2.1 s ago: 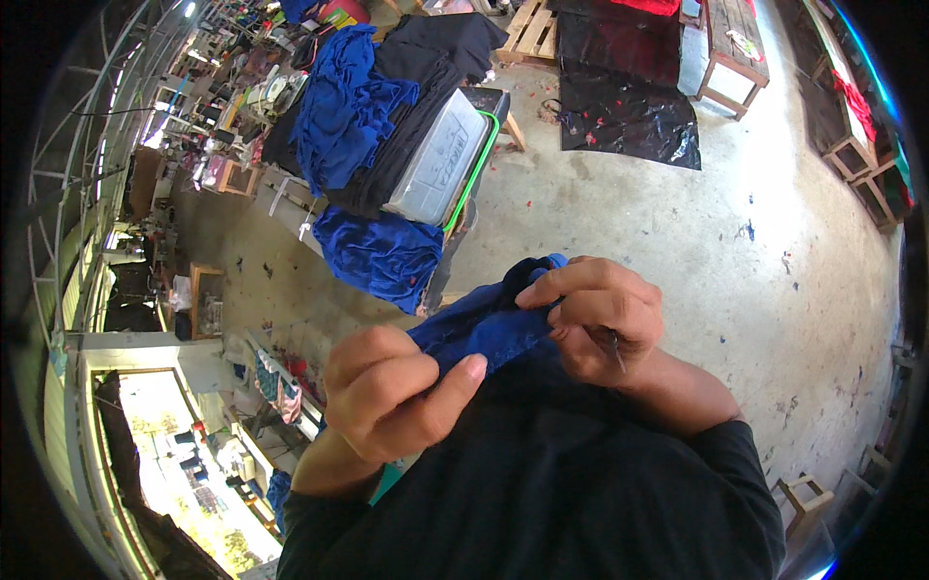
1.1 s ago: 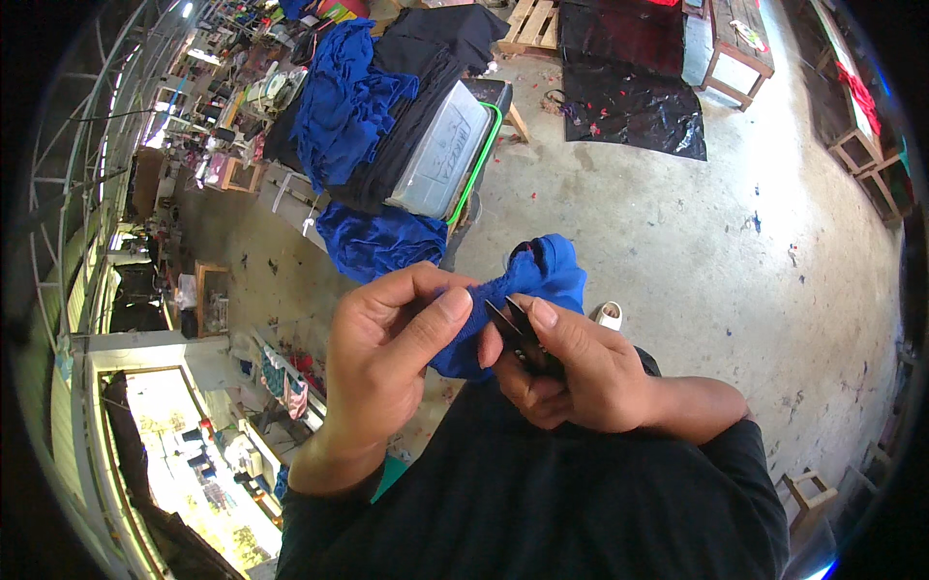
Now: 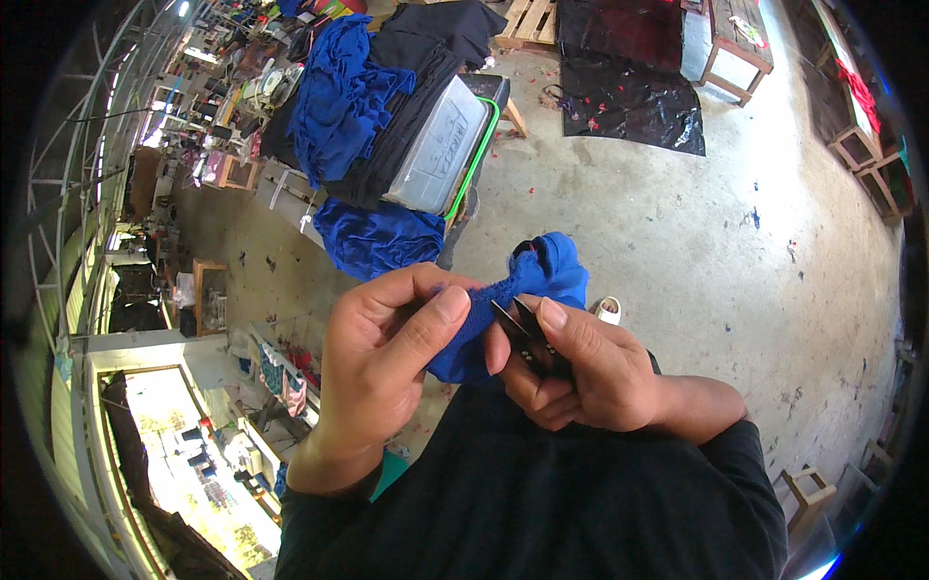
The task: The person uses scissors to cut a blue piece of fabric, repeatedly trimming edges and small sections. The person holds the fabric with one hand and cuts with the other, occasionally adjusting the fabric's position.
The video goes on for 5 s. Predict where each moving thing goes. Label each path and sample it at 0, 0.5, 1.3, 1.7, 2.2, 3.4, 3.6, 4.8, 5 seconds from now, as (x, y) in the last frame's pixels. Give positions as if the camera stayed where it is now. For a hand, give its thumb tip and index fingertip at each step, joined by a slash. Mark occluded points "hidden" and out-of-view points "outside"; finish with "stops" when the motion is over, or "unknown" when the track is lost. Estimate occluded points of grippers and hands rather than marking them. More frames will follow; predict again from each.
blue fabric garment: (502, 293) (504, 292) (503, 288) (503, 286) (504, 287) (495, 332) (495, 319) (503, 285) (506, 282)
black thread snips: (530, 339) (530, 339) (529, 331) (531, 325) (533, 327) (575, 261) (574, 246) (512, 330) (514, 323)
left hand: (452, 294)/(475, 292) (456, 293)/(485, 291) (461, 284)/(484, 291) (465, 288)/(487, 294) (460, 284)/(488, 296) (445, 302)/(464, 297) (456, 331)/(451, 315) (467, 319)/(467, 308) (470, 316)/(469, 305)
right hand: (551, 291)/(490, 364) (551, 288)/(482, 361) (543, 289)/(493, 357) (548, 280)/(491, 354) (552, 279)/(494, 356) (525, 294)/(514, 289) (529, 264)/(516, 270) (525, 301)/(483, 372) (531, 289)/(474, 363)

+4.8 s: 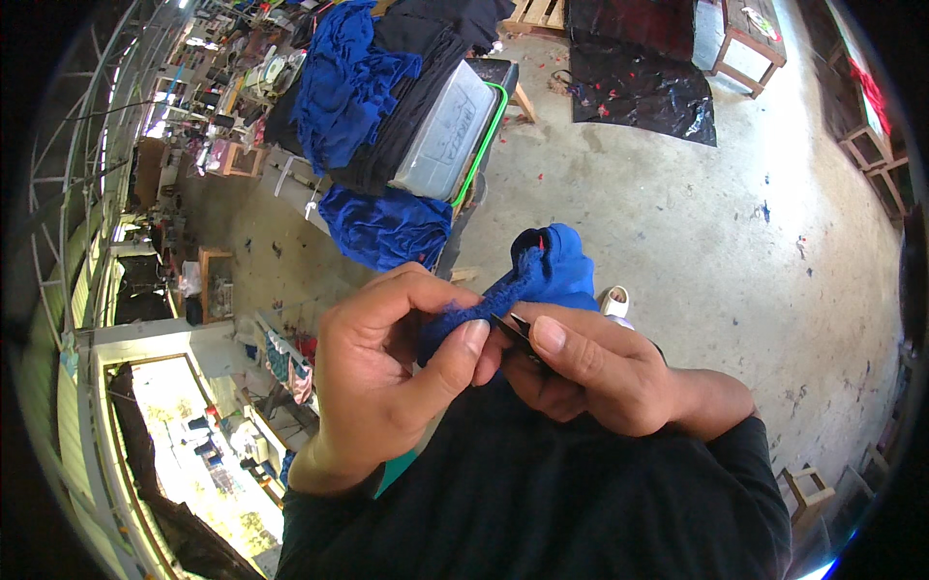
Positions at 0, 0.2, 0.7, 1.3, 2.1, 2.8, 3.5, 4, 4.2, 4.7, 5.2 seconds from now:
blue fabric garment: (515, 290) (519, 287) (508, 299) (494, 300) (501, 259) (494, 267) (483, 283) (487, 282) (492, 291) (482, 289) (494, 298)
black thread snips: (524, 339) (527, 332) (573, 279) (581, 260) (504, 286) (502, 291) (497, 306) (506, 300) (503, 331) (577, 282) (563, 276)
left hand: (476, 327)/(477, 314) (480, 323)/(479, 311) (481, 313)/(473, 297) (480, 311)/(478, 287) (463, 281)/(461, 270) (468, 295)/(466, 280) (451, 306)/(460, 292) (461, 308)/(465, 296) (467, 302)/(469, 292) (469, 298)/(470, 284) (479, 299)/(475, 280)
right hand: (539, 310)/(492, 383) (547, 298)/(483, 371) (592, 258)/(548, 305) (519, 294)/(519, 270) (491, 307)/(505, 334) (489, 315)/(504, 335) (488, 324)/(499, 336) (495, 323)/(514, 339) (502, 344)/(510, 349) (490, 305)/(513, 280) (521, 283)/(520, 265)

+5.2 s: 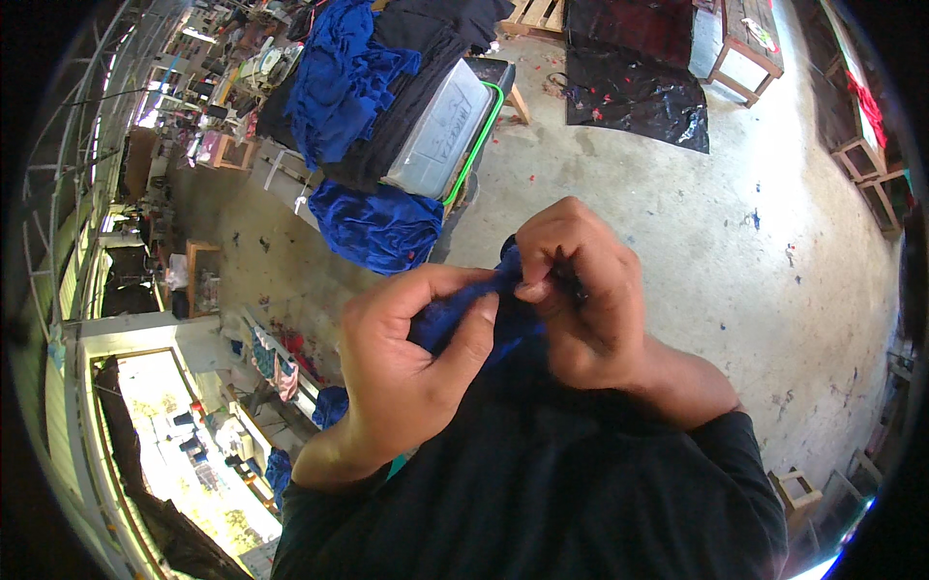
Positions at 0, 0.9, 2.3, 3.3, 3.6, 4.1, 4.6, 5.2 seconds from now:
blue fabric garment: (499, 297) (524, 296) (524, 268) (521, 290) (519, 309) (537, 326) (519, 332) (496, 331)
black thread snips: (569, 277) (626, 156) (607, 290) (648, 154) (572, 284) (579, 324) (566, 327) (536, 338)
left hand: (485, 298)/(480, 278) (497, 286)/(491, 284) (496, 268)/(498, 255) (499, 285)/(494, 275) (510, 300)/(506, 284) (521, 355)/(522, 342) (507, 344)/(503, 339) (478, 330)/(481, 328)
right hand: (526, 283)/(528, 265) (591, 163)/(593, 146) (566, 303)/(555, 295) (628, 171)/(626, 153) (538, 328)/(530, 275) (544, 360)/(549, 357) (530, 362)/(540, 357) (500, 376)/(510, 368)

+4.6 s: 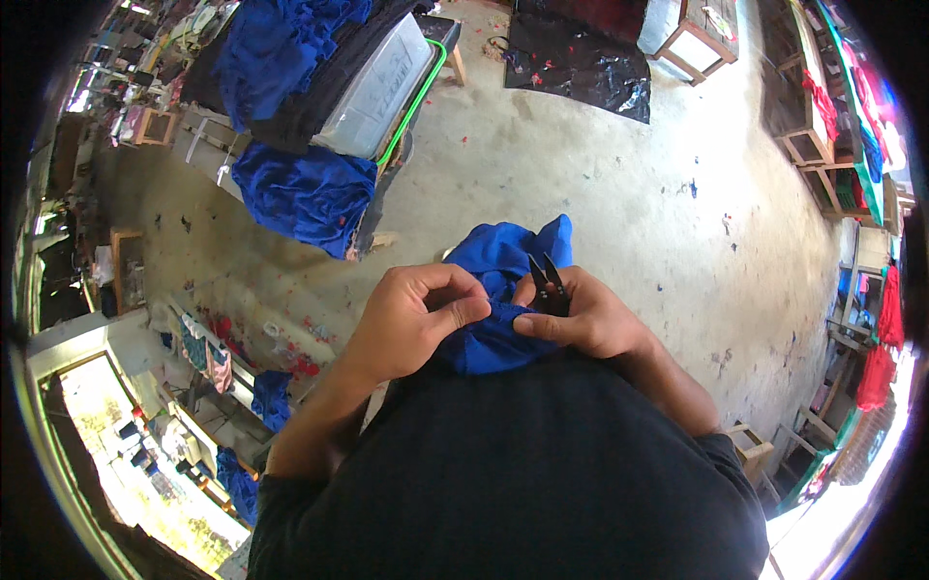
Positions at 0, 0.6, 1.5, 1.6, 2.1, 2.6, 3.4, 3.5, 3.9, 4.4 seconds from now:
blue fabric garment: (498, 294) (473, 295) (450, 314) (447, 317) (443, 303) (460, 280) (473, 265) (484, 269) (516, 286) (536, 291)
black thread snips: (550, 287) (520, 300) (468, 310) (462, 302) (473, 298) (526, 307) (561, 184) (569, 185) (577, 200) (578, 199)
left hand: (487, 308)/(479, 304) (453, 295)/(455, 292) (473, 254)/(466, 250) (479, 247)/(473, 243) (457, 169)/(457, 141) (449, 305)/(447, 267) (457, 282)/(456, 254) (471, 289)/(466, 258) (499, 305)/(490, 290) (542, 308)/(521, 296)
right hand: (515, 327)/(521, 321) (484, 346)/(490, 336) (469, 310)/(470, 337) (465, 301)/(460, 330) (471, 312)/(455, 292) (487, 308)/(483, 263) (509, 202)/(486, 205) (517, 204)/(494, 206) (530, 225)/(517, 229) (538, 231)/(527, 227)

